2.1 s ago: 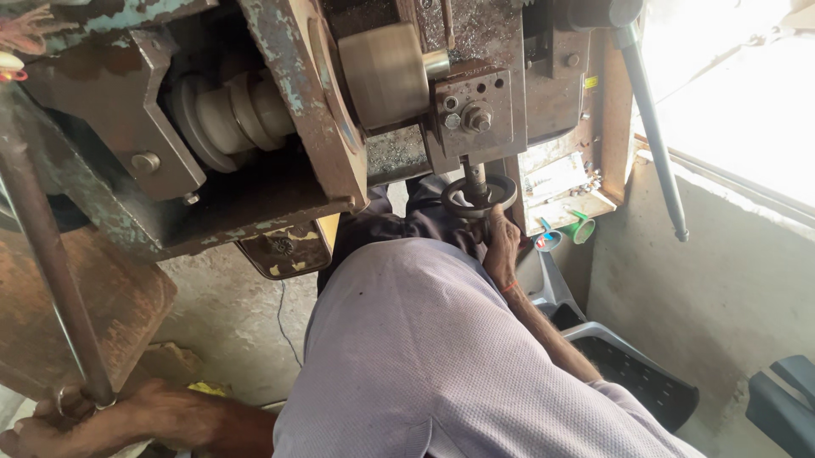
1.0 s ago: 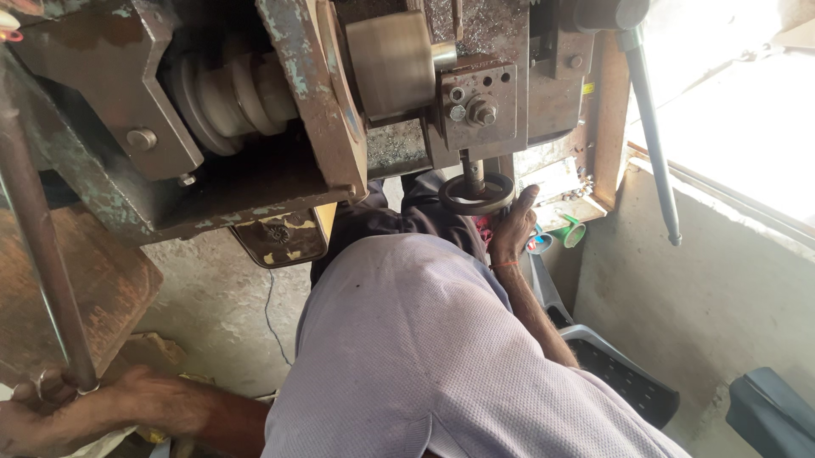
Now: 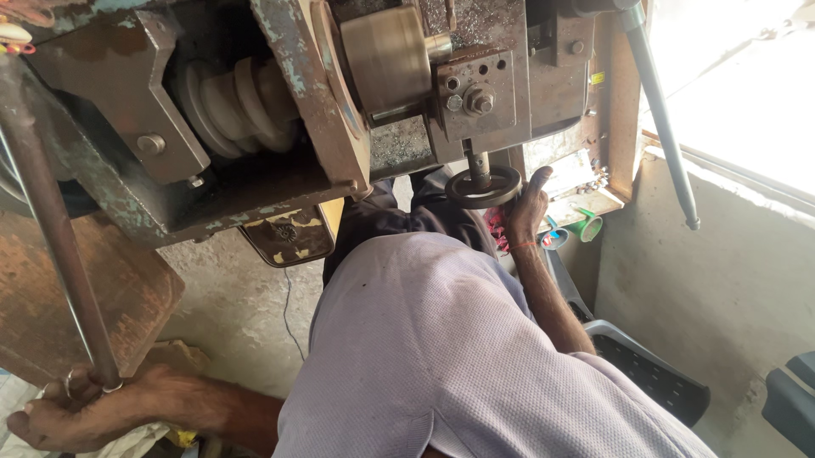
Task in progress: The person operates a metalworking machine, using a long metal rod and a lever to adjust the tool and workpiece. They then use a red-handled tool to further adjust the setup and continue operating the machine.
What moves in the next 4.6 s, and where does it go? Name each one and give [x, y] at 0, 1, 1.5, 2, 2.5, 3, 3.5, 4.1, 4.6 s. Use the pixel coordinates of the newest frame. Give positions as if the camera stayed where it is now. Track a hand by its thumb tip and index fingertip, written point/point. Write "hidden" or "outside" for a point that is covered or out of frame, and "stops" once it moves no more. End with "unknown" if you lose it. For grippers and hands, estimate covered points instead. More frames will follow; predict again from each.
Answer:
long steel lever: [55, 246] [75, 259] [99, 252] [112, 292] [103, 353] [115, 301] [124, 269] [118, 263] [111, 258]
short metal rod: hidden hidden hidden hidden hidden [542, 147] [554, 66] [525, 19] [793, 59]
left hand: [37, 420]/[20, 410] [67, 421]/[73, 393] [93, 393]/[87, 386] [93, 395]/[92, 377] [94, 397]/[93, 373] [133, 392]/[137, 364] [144, 383]/[151, 350] [136, 381]/[146, 353] [122, 373]/[141, 353]
right hand: [551, 172]/[504, 191] [492, 192]/[482, 190] [496, 193]/[502, 175] [523, 188]/[508, 195] [498, 116]/[498, 113] [543, 155]/[528, 164] [562, 114]/[568, 95] [539, 34]/[553, 11] [661, 113]/[656, 69]

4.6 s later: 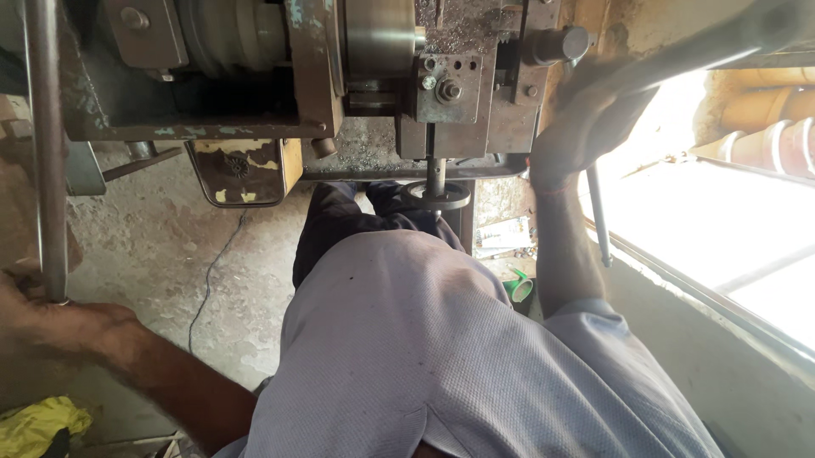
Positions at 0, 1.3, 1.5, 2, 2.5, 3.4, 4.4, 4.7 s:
long steel lever: [46, 159] outside outside outside outside outside outside outside
black handwheel: [437, 196] [437, 190] [437, 190] [436, 189] [435, 176] [439, 178] stops
left hand: [7, 291]/[38, 277] outside outside outside outside outside outside outside
right hand: [606, 87]/[603, 62] [412, 197]/[415, 201] [397, 194]/[396, 207] [455, 211]/[449, 206] [441, 195]/[425, 204] [498, 179]/[457, 196] [482, 177]/[458, 198] [415, 188]/[408, 192]

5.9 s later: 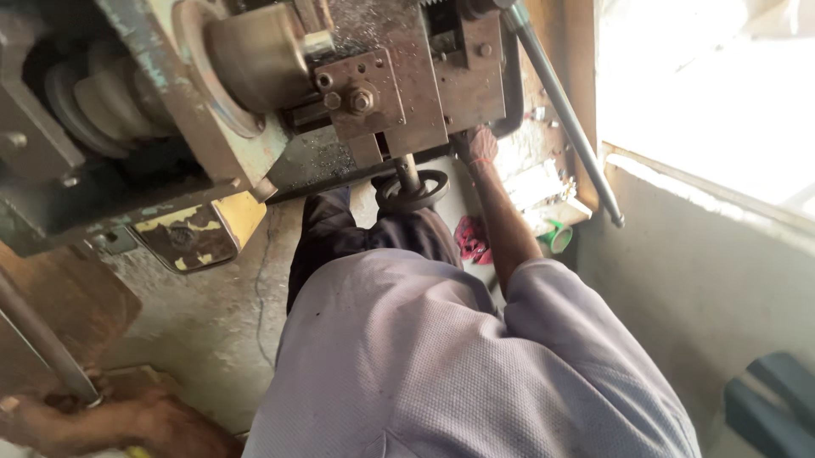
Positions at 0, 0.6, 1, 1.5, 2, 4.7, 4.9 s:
long steel lever: [38, 337] [57, 293] [55, 284] [49, 280] [27, 275] [25, 255] [31, 248]
short metal rod: hidden [510, 198] [441, 18] [386, 28] hidden outside [448, 53]
left hand: [14, 423]/[20, 393] [72, 407]/[83, 381] [82, 399]/[103, 373] [69, 399]/[95, 387] [38, 410]/[78, 393] [41, 401]/[72, 389] [43, 400]/[74, 385]
right hand: [453, 126]/[462, 133] [495, 224]/[493, 221] [450, 54]/[449, 32] [409, 63]/[419, 46] outside [396, 10]/outside [461, 103]/[495, 116]

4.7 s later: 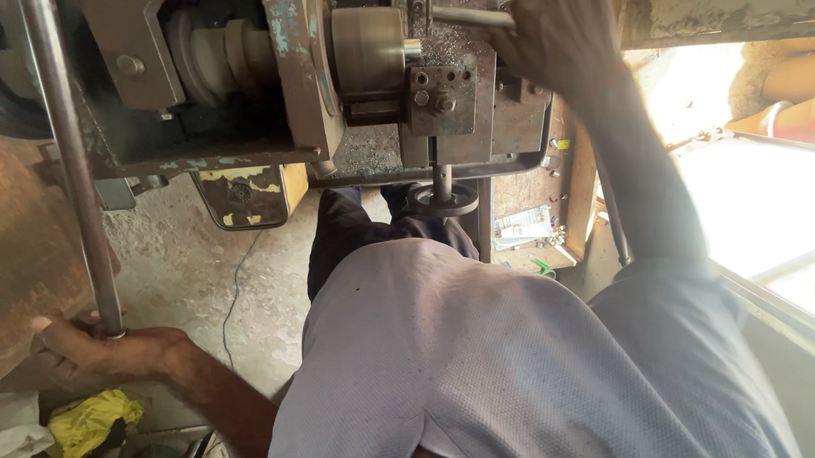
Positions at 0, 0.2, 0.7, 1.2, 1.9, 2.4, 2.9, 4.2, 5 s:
long steel lever: [74, 172] [77, 168] [62, 173] [39, 149] [10, 140] [12, 139] [9, 138] outside [6, 139]
short metal rod: [478, 18] [520, 81] [501, 176] hidden hidden hidden hidden hidden hidden
left hand: [50, 324]/[79, 320] [48, 325]/[79, 318] outside/[23, 304] outside outside outside outside outside outside
right hand: [495, 34]/[528, 12] [522, 125]/[546, 143] [498, 178]/[490, 188] [442, 217]/[437, 211] [416, 218]/[415, 221] [427, 212]/[426, 205] [493, 197]/[458, 206] [510, 182]/[466, 197] [422, 216]/[425, 215]

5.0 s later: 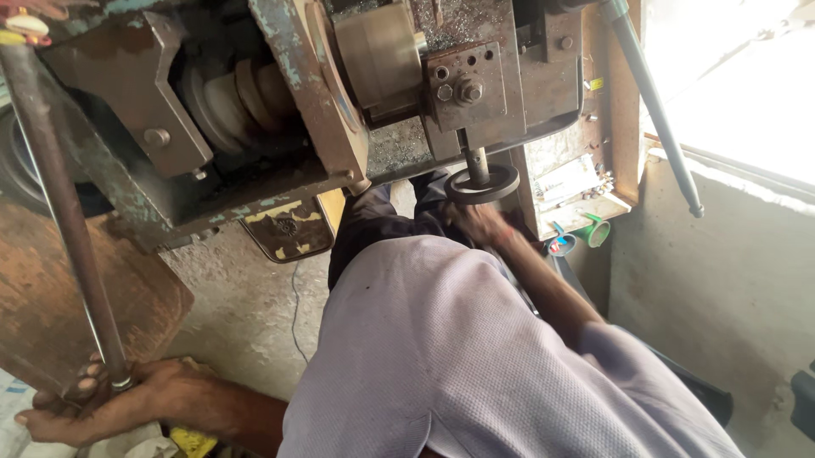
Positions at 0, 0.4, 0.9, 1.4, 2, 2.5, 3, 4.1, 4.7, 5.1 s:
long steel lever: [70, 223] [92, 223] [69, 224] [70, 232] [70, 237] [72, 223] [84, 225] [75, 234] stops
left hand: [38, 424]/[68, 388] [70, 417]/[70, 398] [35, 427]/[65, 394] [43, 430]/[70, 396] [50, 433]/[70, 393] [48, 431]/[57, 383] [53, 422]/[69, 390] [48, 429]/[53, 390] stops
right hand: [459, 204]/[461, 201] [474, 192]/[475, 187] [458, 202]/[458, 194] [542, 170]/[503, 193] [540, 164]/[498, 185] [496, 192]/[491, 192] [479, 193]/[475, 186] [541, 163]/[504, 192] [529, 168]/[497, 194] [499, 189]/[490, 193]

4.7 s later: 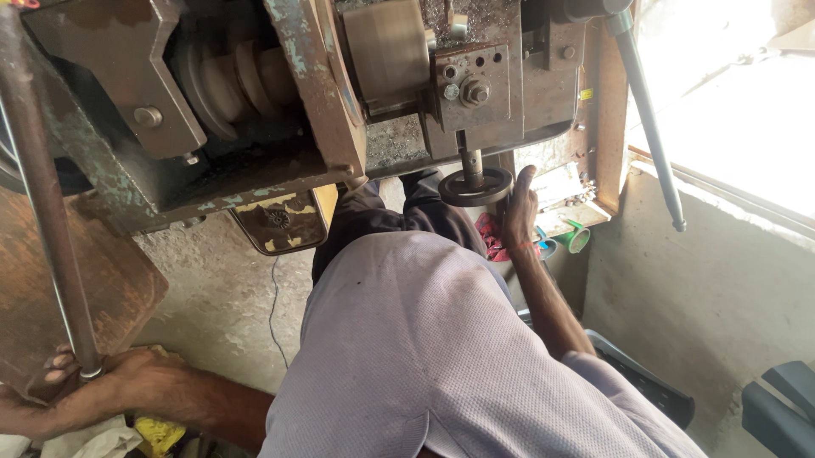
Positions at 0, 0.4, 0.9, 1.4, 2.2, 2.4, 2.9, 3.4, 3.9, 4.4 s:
left hand: [9, 418]/[14, 375] [6, 417]/[23, 374] [25, 412]/[34, 377] [7, 412]/[8, 373] [11, 416]/[21, 375] [10, 416]/[29, 377] [2, 421]/[25, 379] [17, 424]/[31, 384] [4, 410]/[15, 379] outside/[5, 373]
right hand: [523, 172]/[490, 196] [492, 191]/[482, 194] [472, 198]/[465, 187] [450, 204]/[451, 203] [535, 166]/[490, 180] [533, 166]/[490, 182] [495, 197]/[487, 202] [466, 203]/[457, 186] [453, 204]/[452, 194] [534, 169]/[491, 183]

